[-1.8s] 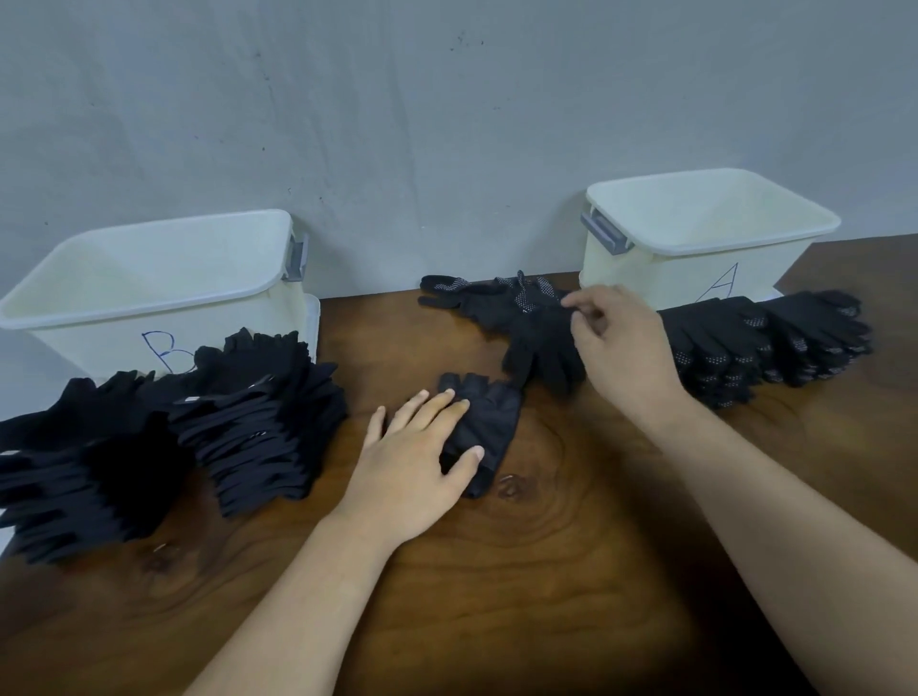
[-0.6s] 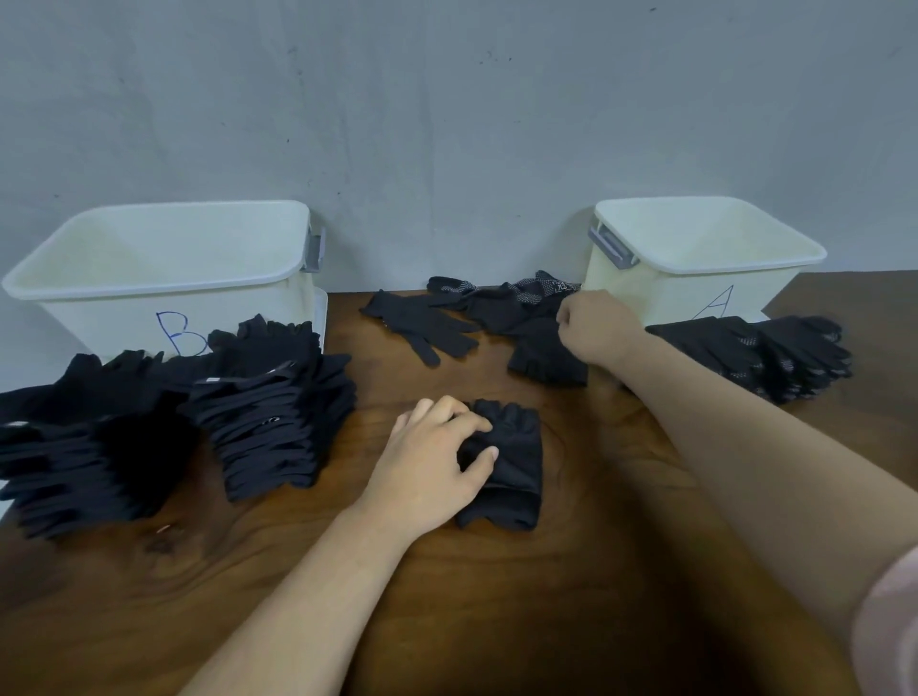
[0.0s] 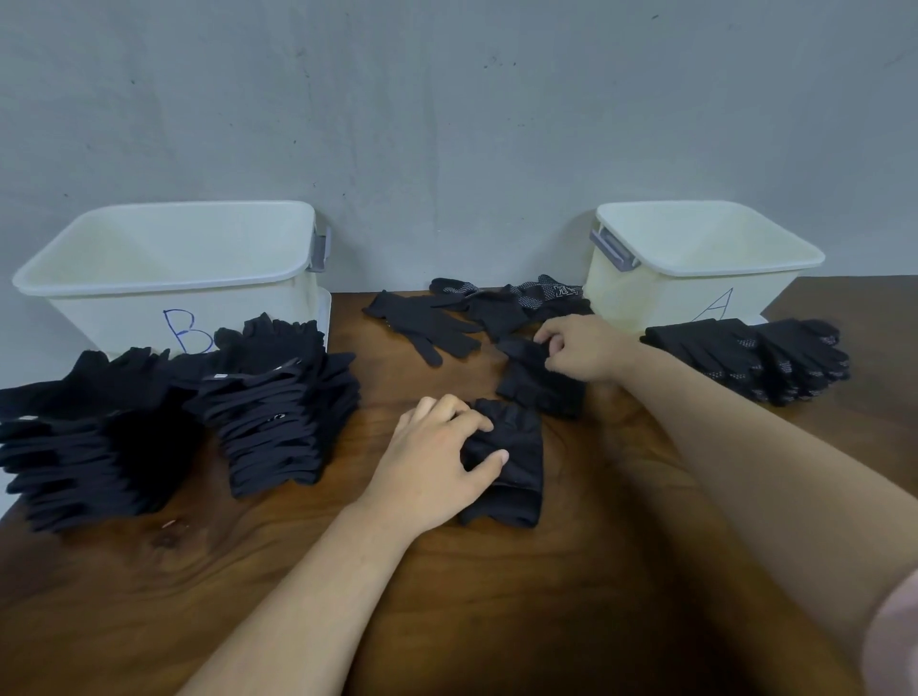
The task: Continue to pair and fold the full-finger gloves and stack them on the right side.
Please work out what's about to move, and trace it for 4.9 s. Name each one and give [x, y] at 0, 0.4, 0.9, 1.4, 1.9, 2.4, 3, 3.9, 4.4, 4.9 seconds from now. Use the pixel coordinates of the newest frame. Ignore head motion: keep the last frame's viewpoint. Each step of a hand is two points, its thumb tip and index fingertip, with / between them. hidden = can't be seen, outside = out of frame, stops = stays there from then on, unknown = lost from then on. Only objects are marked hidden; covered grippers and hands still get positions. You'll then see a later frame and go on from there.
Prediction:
black fingerless glove with 5.11 strap: [541, 376] [534, 374] [532, 305] [513, 333] [518, 342] [518, 349] [492, 358] [500, 441] [503, 445] [509, 445]
left hand: [506, 447]/[493, 422] [515, 449]/[512, 425] [541, 471]/[521, 410] [468, 303]/[458, 300] [434, 311]/[419, 371] [486, 346]/[477, 327] [457, 377]/[456, 373] [452, 459]/[458, 428] [457, 462]/[462, 428] [438, 430]/[448, 414]
right hand: [555, 357]/[539, 348] [561, 350]/[570, 356] [552, 277]/[548, 258] [536, 305]/[524, 257] [540, 303]/[539, 314] [537, 307]/[537, 317] [510, 354]/[511, 345] [525, 490]/[486, 451] [529, 483]/[494, 443] [528, 497]/[495, 455]

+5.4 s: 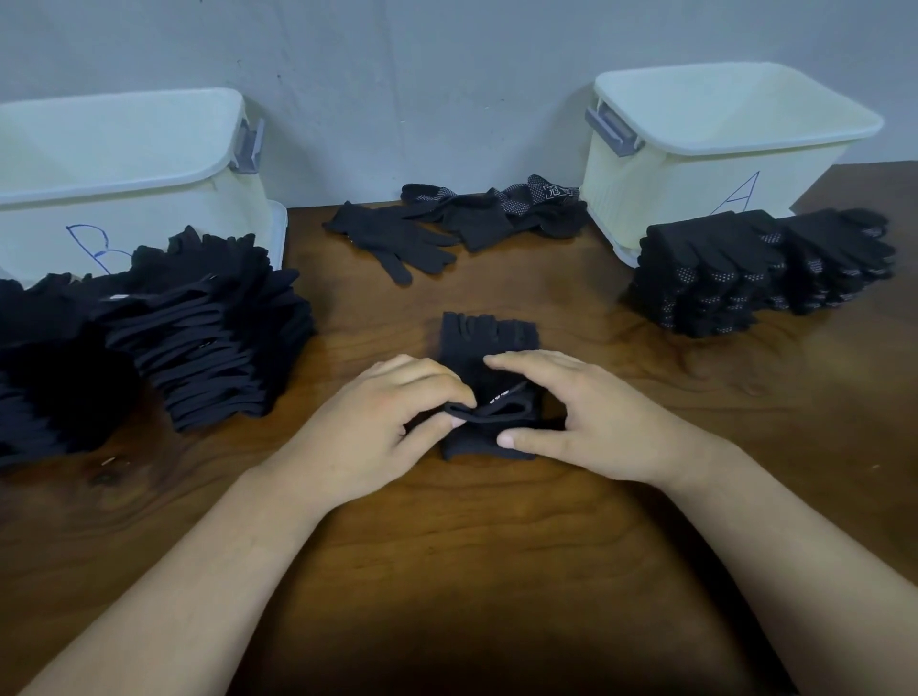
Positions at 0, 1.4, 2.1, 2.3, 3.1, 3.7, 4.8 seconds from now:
black fingerless glove: [480, 443] [480, 443] [480, 443] [480, 443] [497, 435] [510, 352] [508, 350]
black fingerless glove with 5.11 strap: [485, 367] [492, 383] [502, 386] [503, 388] [491, 365] [512, 333] [506, 334]
left hand: [454, 414]/[473, 400] [497, 400]/[486, 337] [498, 417]/[482, 339] [498, 417]/[481, 337] [496, 402]/[468, 310] [434, 328]/[441, 339] [481, 366]/[477, 295]
right hand: [502, 436]/[485, 356] [513, 426]/[499, 355] [517, 361]/[528, 329] [516, 355]/[526, 352] [504, 381]/[496, 320] [518, 382]/[530, 282] [503, 393]/[521, 283]

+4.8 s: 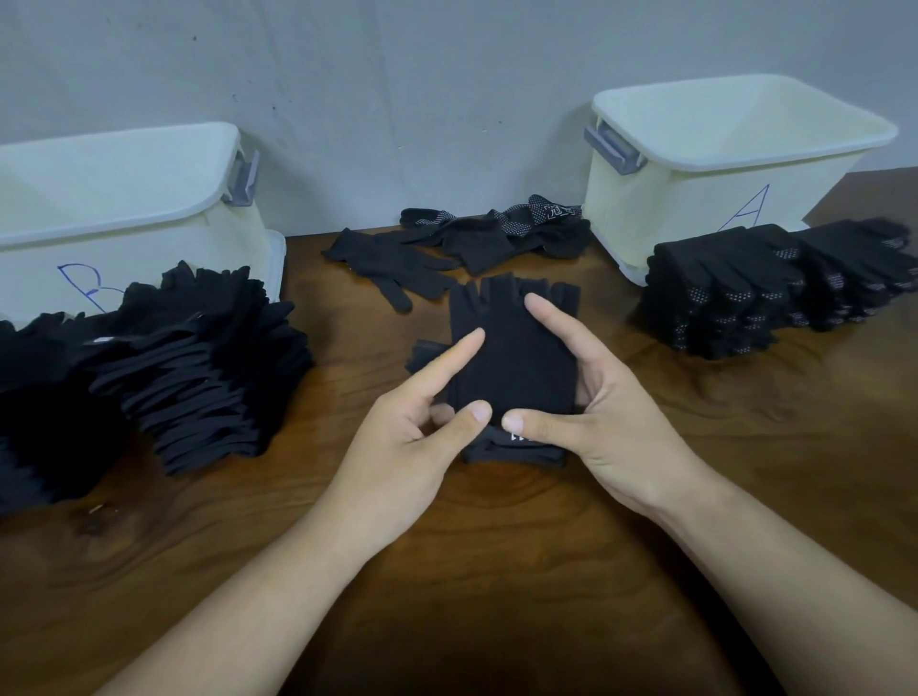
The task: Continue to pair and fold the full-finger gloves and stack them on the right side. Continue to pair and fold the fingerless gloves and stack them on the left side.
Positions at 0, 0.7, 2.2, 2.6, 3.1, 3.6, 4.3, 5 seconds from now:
black fingerless glove: [509, 395] [494, 394] outside outside outside hidden hidden hidden
black fingerless glove with 5.11 strap: [509, 364] [495, 365] outside outside outside [2, 339] stops
left hand: [484, 400]/[477, 325] [485, 431]/[467, 318] outside outside outside outside [419, 338]/[413, 311] [430, 320]/[419, 292]
right hand: [509, 428]/[524, 310] [513, 438]/[507, 329] outside outside [3, 364]/[55, 344] [7, 283]/[15, 294] [497, 335]/[491, 322] [486, 324]/[474, 297]

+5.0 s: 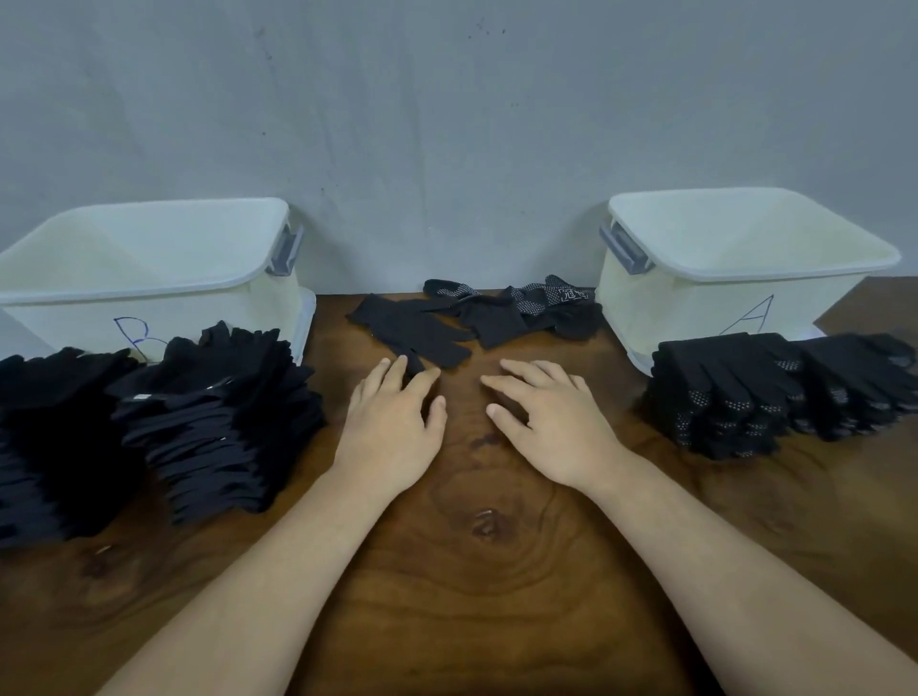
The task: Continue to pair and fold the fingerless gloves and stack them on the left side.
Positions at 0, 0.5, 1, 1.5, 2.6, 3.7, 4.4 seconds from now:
black full-finger glove with dotted palm: [410, 329] [429, 394] [443, 391] [462, 406] [475, 462] [462, 472] [457, 485]
left hand: [439, 392]/[432, 362] [473, 438]/[491, 409] [447, 417]/[450, 424] [423, 366]/[439, 378] [457, 429]/[467, 413] [498, 447]/[489, 395] [502, 446]/[479, 387]
right hand: [492, 401]/[484, 372] [486, 412]/[477, 363] [495, 408]/[483, 394] [534, 329]/[510, 328] [489, 412]/[482, 400] [503, 357]/[480, 348] [504, 354]/[481, 341]

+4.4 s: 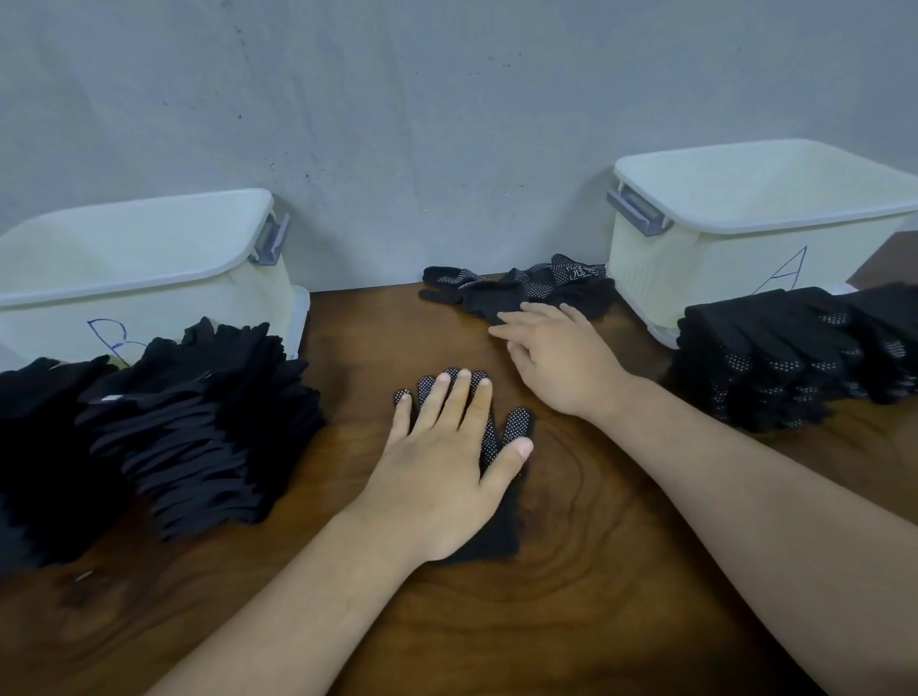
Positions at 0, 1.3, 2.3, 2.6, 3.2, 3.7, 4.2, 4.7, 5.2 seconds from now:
black full-finger glove with dotted palm: [485, 294] [518, 308] [452, 345] [446, 343] [461, 329] [444, 293] [449, 371] [450, 447] [450, 449]
left hand: [521, 431]/[490, 370] [464, 335]/[468, 343] [363, 241]/[384, 319] [380, 238]/[411, 301] [392, 286]/[415, 311] [405, 415]/[393, 456] [406, 443]/[395, 400] [422, 472]/[404, 398] [434, 474]/[404, 390]
right hand: [514, 336]/[488, 326] [502, 235]/[492, 234] [440, 256]/[437, 266] [440, 241]/[454, 303] [472, 224]/[474, 284] [452, 225]/[439, 248] [459, 345]/[438, 347] [494, 509]/[452, 463] [491, 498]/[456, 457]

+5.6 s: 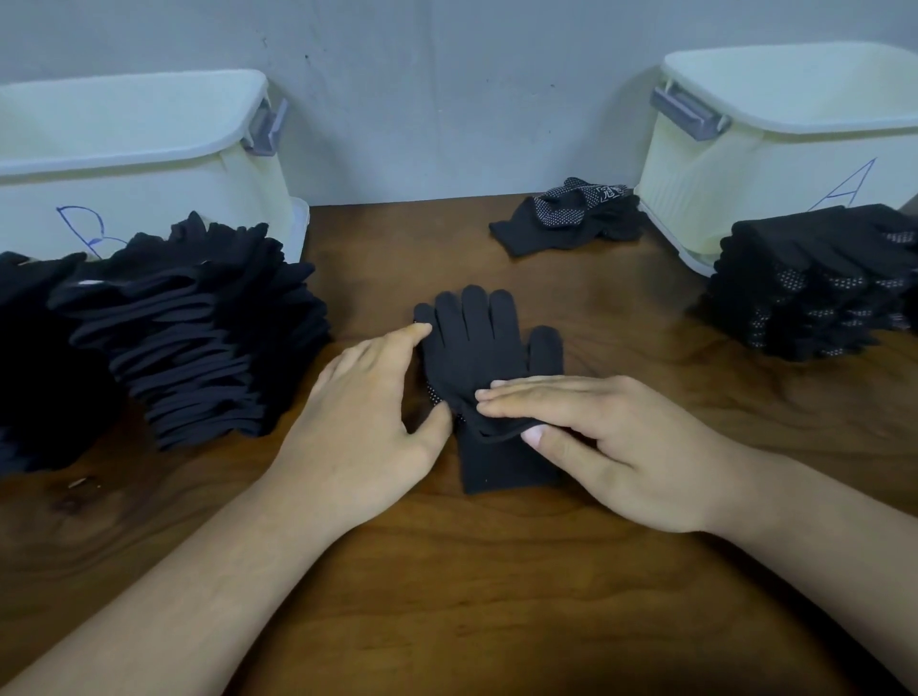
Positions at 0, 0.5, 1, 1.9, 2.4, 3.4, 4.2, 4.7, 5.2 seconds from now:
black full-finger glove with dotted palm: [499, 462] [499, 462] [499, 462] [499, 462] [499, 462] [513, 387] [513, 394] [530, 403] [506, 415]
black full-finger glove with dotted palm: [483, 364] [484, 376] [487, 386] [487, 371] [493, 385] [510, 367] [509, 404] [525, 387] [503, 397]
left hand: [449, 392]/[429, 304] [450, 395]/[456, 411] [432, 367]/[418, 322] [451, 434]/[490, 395] [453, 439]/[465, 442] [499, 393]/[493, 350] [489, 403]/[497, 390] [496, 391]/[485, 378] [474, 361]/[456, 334]
right hand: [528, 421]/[484, 395] [518, 433]/[481, 411] [524, 435]/[503, 375] [524, 434]/[526, 435] [526, 465]/[521, 458] [533, 391]/[539, 410] [537, 388]/[497, 382] [521, 389]/[504, 385] [541, 370]/[524, 357]

